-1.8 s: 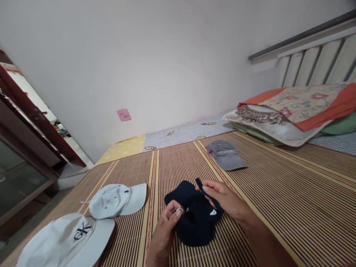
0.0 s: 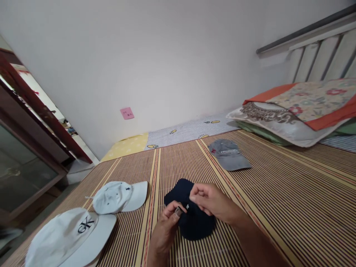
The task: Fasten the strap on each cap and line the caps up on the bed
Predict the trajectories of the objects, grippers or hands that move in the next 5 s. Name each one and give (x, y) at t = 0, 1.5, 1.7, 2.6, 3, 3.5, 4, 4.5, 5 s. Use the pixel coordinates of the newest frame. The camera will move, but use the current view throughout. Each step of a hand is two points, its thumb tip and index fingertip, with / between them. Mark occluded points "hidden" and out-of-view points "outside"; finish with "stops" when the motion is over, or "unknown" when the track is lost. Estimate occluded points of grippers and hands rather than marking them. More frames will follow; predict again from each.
left hand: (180, 210)/(182, 213) (184, 214)/(189, 221) (184, 215)/(190, 222) (188, 219)/(192, 225) (186, 217)/(191, 224) (188, 220)/(191, 227) (187, 219)/(188, 224) (186, 215)/(188, 224) (186, 214)/(193, 220)
right hand: (188, 199)/(193, 202) (192, 211)/(193, 219) (190, 212)/(192, 220) (198, 217)/(199, 221) (194, 216)/(195, 221) (194, 219)/(194, 224) (195, 221)/(194, 223) (194, 219)/(194, 221) (185, 215)/(189, 217)

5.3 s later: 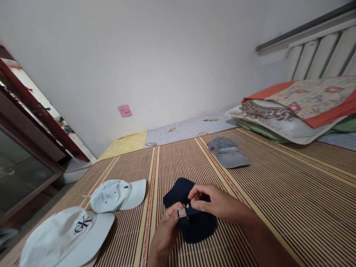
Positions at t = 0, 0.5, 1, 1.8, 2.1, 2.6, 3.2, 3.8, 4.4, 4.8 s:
right hand: (191, 205)/(190, 203) (196, 206)/(194, 208) (190, 211)/(190, 211) (189, 210)/(190, 210) (199, 212)/(193, 208) (196, 208)/(194, 208) (192, 210)/(190, 211) (202, 203)/(199, 206) (197, 204)/(195, 207) (196, 204)/(193, 206)

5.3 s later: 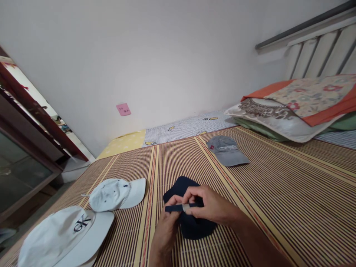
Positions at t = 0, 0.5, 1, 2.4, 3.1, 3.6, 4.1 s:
navy baseball cap: (190, 208) (189, 207) (190, 206) (194, 216) (196, 216) stops
left hand: (182, 204)/(183, 207) (181, 202)/(180, 210) (184, 203)/(182, 212) (177, 205)/(174, 209) (179, 204)/(175, 212) (184, 206)/(181, 207) (186, 213)/(184, 208)
right hand: (189, 212)/(184, 207) (191, 215)/(186, 207) (193, 212)/(188, 209) (200, 192)/(197, 197) (195, 194)/(192, 199) (190, 207)/(188, 206) (191, 212)/(189, 206)

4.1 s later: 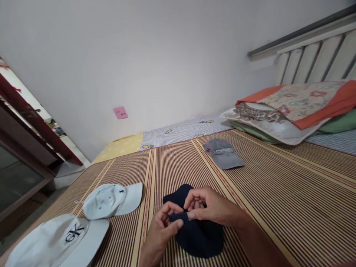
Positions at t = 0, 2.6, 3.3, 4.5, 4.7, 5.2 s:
navy baseball cap: (195, 222) (199, 222) (203, 213) (190, 213) (186, 213) (186, 213)
right hand: (189, 218)/(187, 211) (211, 180)/(208, 174) (219, 173)/(213, 159) (204, 169)/(192, 168) (198, 174)/(189, 175) (196, 178)/(181, 182)

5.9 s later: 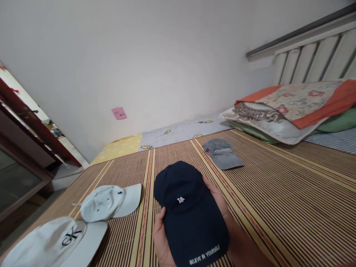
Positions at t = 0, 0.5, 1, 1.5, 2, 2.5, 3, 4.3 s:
navy baseball cap: (189, 211) (190, 212) (189, 212) (193, 211) (203, 201) (170, 190) (160, 183) (192, 158)
left hand: (170, 205)/(179, 197) (168, 204)/(180, 193) (162, 201)/(178, 191) (165, 202)/(175, 195) (184, 207)/(182, 202) (158, 202)/(159, 192) (155, 201)/(149, 187) (160, 205)/(160, 201)
right hand: (200, 174)/(182, 176) (201, 176)/(185, 178) (201, 175)/(185, 176) (204, 172)/(186, 173) (215, 167)/(198, 167) (194, 182)/(189, 186) (189, 191)/(185, 190) (206, 163)/(204, 164)

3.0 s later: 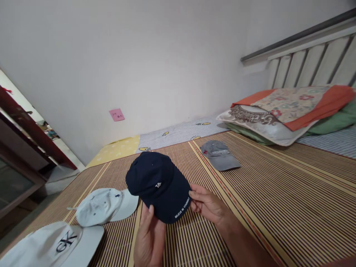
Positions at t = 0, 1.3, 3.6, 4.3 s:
navy baseball cap: (159, 185) (190, 160) stops
left hand: (154, 203)/(148, 189) (159, 208)/(159, 203) (162, 210)/(162, 205) (159, 211)/(159, 208)
right hand: (187, 192)/(183, 192) (204, 165)/(202, 165) (225, 164)/(224, 166) (199, 163)/(197, 164)

